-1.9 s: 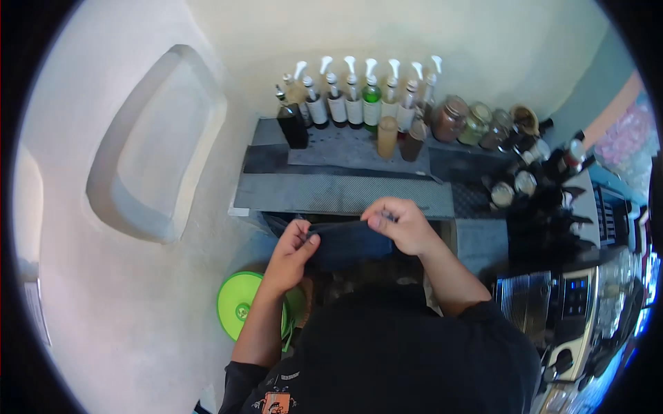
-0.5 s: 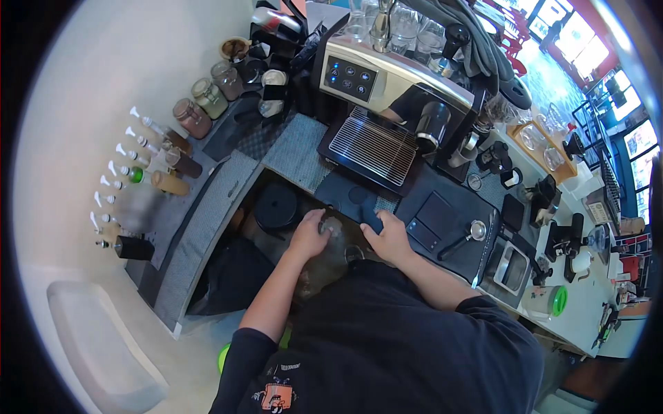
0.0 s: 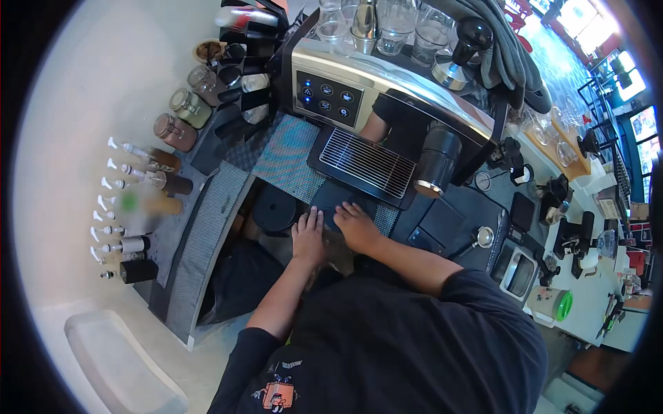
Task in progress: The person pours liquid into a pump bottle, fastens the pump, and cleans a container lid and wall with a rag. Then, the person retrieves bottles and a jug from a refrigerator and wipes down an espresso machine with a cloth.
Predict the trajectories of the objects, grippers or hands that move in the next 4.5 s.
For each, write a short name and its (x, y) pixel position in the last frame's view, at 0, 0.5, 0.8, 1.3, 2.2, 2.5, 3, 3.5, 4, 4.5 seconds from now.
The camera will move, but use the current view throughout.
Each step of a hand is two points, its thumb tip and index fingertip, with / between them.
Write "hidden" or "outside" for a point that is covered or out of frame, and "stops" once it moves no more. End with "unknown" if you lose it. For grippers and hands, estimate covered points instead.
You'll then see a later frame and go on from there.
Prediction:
dark blue cloth: (336, 210) (366, 259) (388, 270) (495, 263) (484, 266) stops
portafilter with black handle: (474, 242) (474, 242) (474, 242) (474, 242) (464, 227) (439, 206) (444, 207) (453, 210) stops
left hand: (325, 242)/(318, 214) (357, 258)/(359, 238) (383, 268)/(382, 262) (449, 250)/(446, 211) (424, 233)/(418, 209) (406, 243)/(407, 229) (406, 240)/(401, 241) (375, 234)/(372, 228) (415, 266)/(423, 255) (485, 334)/(487, 331)
right hand: (344, 226)/(340, 217) (370, 260)/(375, 254) (397, 274)/(402, 269) (497, 269)/(511, 265) (461, 244)/(467, 246) (447, 227)/(453, 225) (447, 231)/(456, 217) (383, 235)/(381, 231) (398, 252)/(393, 247) (478, 306)/(478, 297)

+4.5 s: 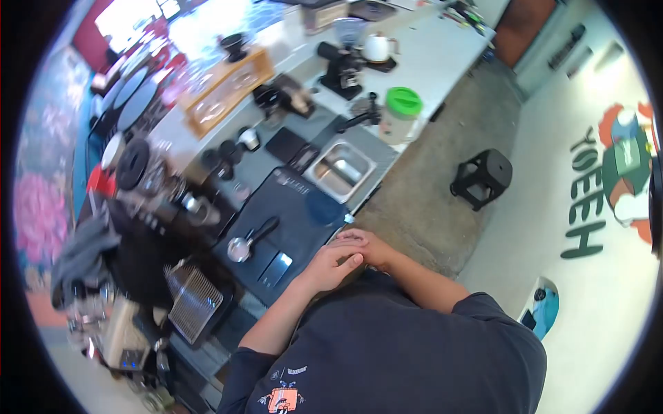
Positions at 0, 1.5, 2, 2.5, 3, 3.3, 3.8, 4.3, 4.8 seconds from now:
left hand: (360, 260)/(366, 248) (525, 137)/(527, 131) (521, 85)/(521, 86) (524, 69)/(525, 71) (540, 66)/(541, 69) (530, 51)/(530, 51) (530, 42)/(530, 42) (528, 34)/(527, 33) (512, 17)/(508, 13)
right hand: (342, 245)/(338, 236) (551, 146)/(535, 128) (529, 71)/(523, 69) (525, 73)/(524, 77) (537, 65)/(536, 66) (534, 53)/(532, 51) (535, 46)/(533, 46) (534, 39)/(530, 36) (527, 31)/(523, 27)

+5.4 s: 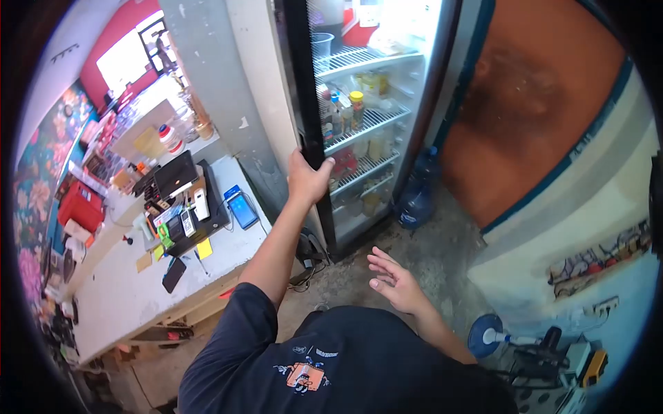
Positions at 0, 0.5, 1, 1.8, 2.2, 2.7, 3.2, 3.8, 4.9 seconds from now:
glass refrigerator door: (368, 119) (477, 123) (502, 142) stops
white squeeze bottle: (375, 146) (375, 146) (375, 146) (375, 146) (375, 146) (377, 145) (394, 152) (365, 185) (361, 174)
translucent bottle with black cap: (388, 143) (388, 143) (388, 143) (388, 143) (388, 143) (388, 143) (388, 143) (389, 140) (375, 203)
left hand: (330, 161)/(300, 148) (424, 258)/(421, 238) (413, 247)/(412, 230) (371, 199)/(368, 189) (381, 176)/(376, 168) (372, 180)/(365, 173) (384, 176)/(375, 164) (381, 185)/(368, 172) (380, 174)/(370, 163)
right hand: (371, 284)/(370, 257) (421, 254)/(440, 237) (493, 224)/(506, 223) (416, 207)/(413, 206) (385, 167)/(385, 159) (373, 144)/(381, 134) (392, 153)/(395, 140) (386, 136)/(396, 126) (410, 179)/(383, 162)

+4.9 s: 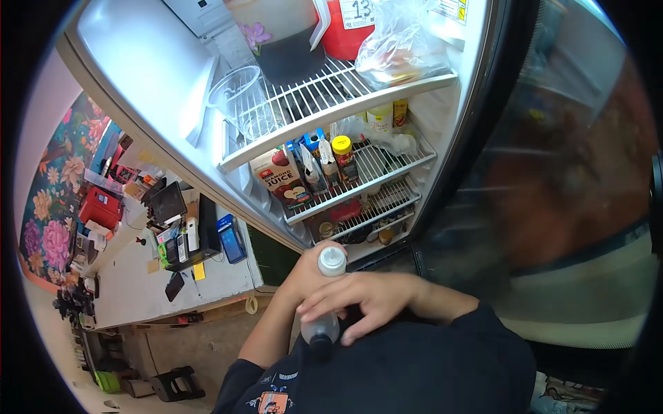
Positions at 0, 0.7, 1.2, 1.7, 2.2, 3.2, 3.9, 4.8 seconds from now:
white squeeze bottle: (331, 263) (315, 261) (322, 259) (308, 280) (284, 323) outside outside (128, 386)
translucent bottle with black cap: (320, 327) (307, 323) (311, 321) (305, 339) (278, 373) (278, 382) (200, 405) (141, 370)
left hand: (349, 277)/(342, 255) (338, 273)/(327, 255) (343, 272)/(333, 252) (329, 292)/(319, 271) (300, 332)/(290, 316) outside/(242, 412) outside (129, 386)/(124, 380)
right hand: (349, 338)/(312, 316) (373, 189)/(371, 191) (385, 212)/(381, 214) (386, 198)/(386, 198) (279, 388)/(254, 359) outside/(247, 390) outside/(179, 411) (130, 377)/(123, 369)

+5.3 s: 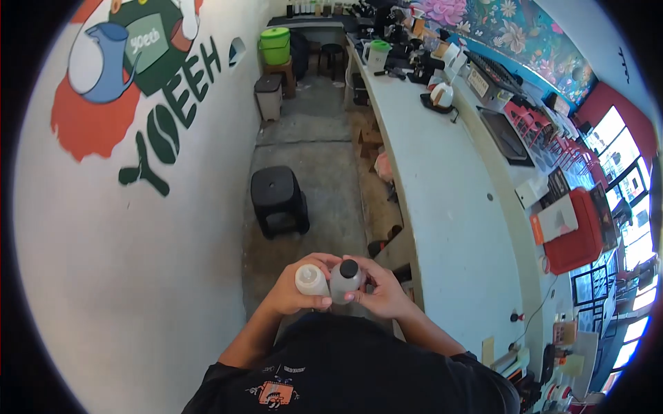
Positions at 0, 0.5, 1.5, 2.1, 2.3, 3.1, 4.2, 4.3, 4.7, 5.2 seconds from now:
white squeeze bottle: (311, 282) (354, 129) (314, 37) (313, 19) (311, 15) (316, 8) (296, 11) stops
translucent bottle with black cap: (346, 280) (372, 139) (326, 38) (329, 19) (325, 15) (328, 6) (309, 2) (307, 2) (288, 8) (280, 17)
left hand: (331, 304)/(330, 279) (367, 138)/(367, 125) (322, 33)/(318, 35) (313, 12)/(313, 17) (312, 9)/(311, 14) (319, 7)/(317, 6) (299, 12)/(295, 10) (301, 11)/(300, 10) (292, 8)/(288, 9) (284, 18)/(279, 19)
right hand: (345, 298)/(347, 259) (369, 148)/(373, 130) (325, 39)/(327, 36) (328, 18)/(331, 17) (325, 14)/(328, 14) (327, 6)/(330, 5) (309, 2)/(309, 1) (307, 3)/(306, 1) (301, 2)/(300, 1) (307, 4)/(308, 3)

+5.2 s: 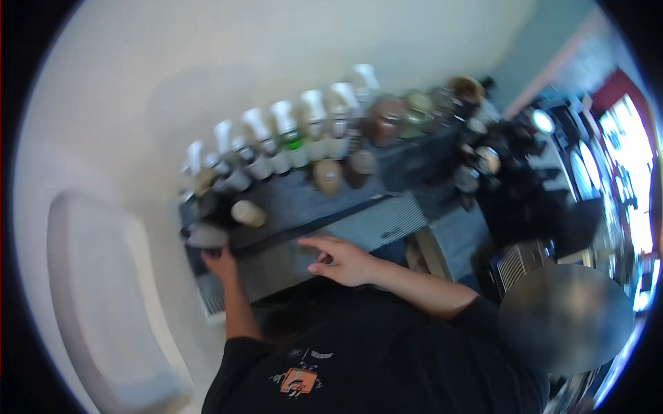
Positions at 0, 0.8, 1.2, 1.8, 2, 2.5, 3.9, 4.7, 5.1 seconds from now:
left hand: (223, 243)/(208, 245) (505, 366)/(511, 359) outside outside outside outside unknown
right hand: (313, 267)/(304, 237) (499, 389)/(510, 378) outside outside outside outside unknown

